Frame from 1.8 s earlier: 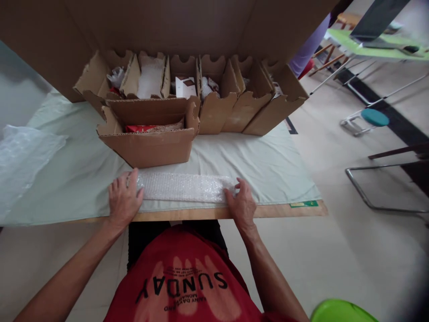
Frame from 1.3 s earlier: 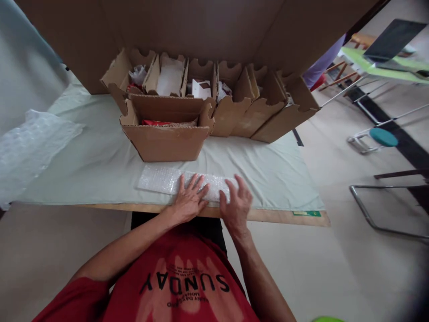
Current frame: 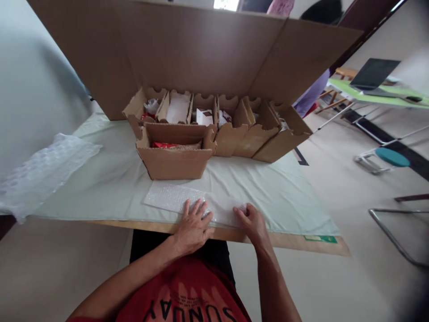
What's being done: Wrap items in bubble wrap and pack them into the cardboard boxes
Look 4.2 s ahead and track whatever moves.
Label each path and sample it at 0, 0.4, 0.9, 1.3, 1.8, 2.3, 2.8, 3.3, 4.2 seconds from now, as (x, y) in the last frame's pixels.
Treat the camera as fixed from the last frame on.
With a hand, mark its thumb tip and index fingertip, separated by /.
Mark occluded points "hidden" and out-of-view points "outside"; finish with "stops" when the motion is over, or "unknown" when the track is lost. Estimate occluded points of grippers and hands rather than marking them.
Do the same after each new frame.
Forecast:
small bubble wrap strip: (193, 202) (188, 200) (179, 197) (172, 197) (165, 198) (171, 205) (171, 200) (179, 200) (180, 133)
left hand: (213, 229)/(213, 214) (211, 229)/(213, 213) (205, 231)/(208, 216) (182, 219)/(183, 208) (188, 228)/(188, 221) (165, 205)/(166, 207) (162, 198)/(162, 199) (161, 196)/(158, 195) (151, 135)/(152, 124)
right hand: (234, 206)/(245, 216) (219, 196)/(226, 201) (199, 187)/(206, 192) (188, 186)/(195, 190) (156, 185)/(164, 186) (171, 189)/(168, 188) (181, 208)/(181, 197) (189, 203)/(195, 190) (203, 133)/(205, 133)

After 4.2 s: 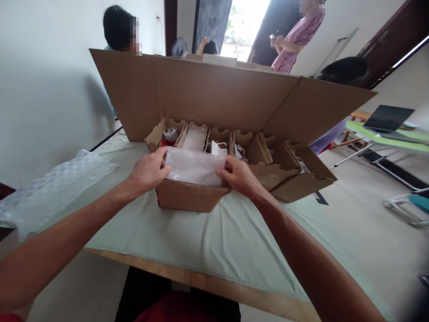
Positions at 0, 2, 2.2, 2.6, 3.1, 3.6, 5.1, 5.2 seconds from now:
small bubble wrap strip: (195, 167) (190, 176) (190, 182) (190, 183) (193, 190) (199, 189) (92, 165) (95, 151)
open cardboard box with red packets: (192, 188) (188, 187) (189, 194) (189, 200) (194, 209) (202, 209) (98, 172) (101, 160)
right hand: (218, 170)/(220, 170) (206, 199)/(206, 187) (207, 206)/(206, 195) (212, 221)/(213, 200) (222, 234)/(224, 211) (224, 232)/(227, 212) (124, 166)/(134, 150) (120, 156)/(132, 141)

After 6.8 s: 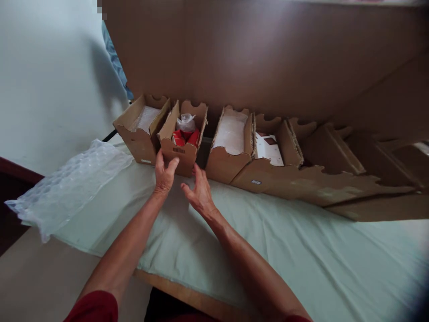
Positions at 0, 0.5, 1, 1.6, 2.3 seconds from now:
cardboard box filled with white wrap: (231, 143) (231, 143) (231, 143) (231, 141) (217, 144)
left hand: (177, 158)/(170, 147) (125, 135)/(115, 128) (116, 128)/(117, 125) (221, 167)/(218, 151) (213, 195)/(203, 172)
right hand: (182, 183)/(192, 161) (181, 174)/(191, 155) (185, 180)/(189, 161) (223, 187)/(234, 169) (225, 202)/(227, 182)

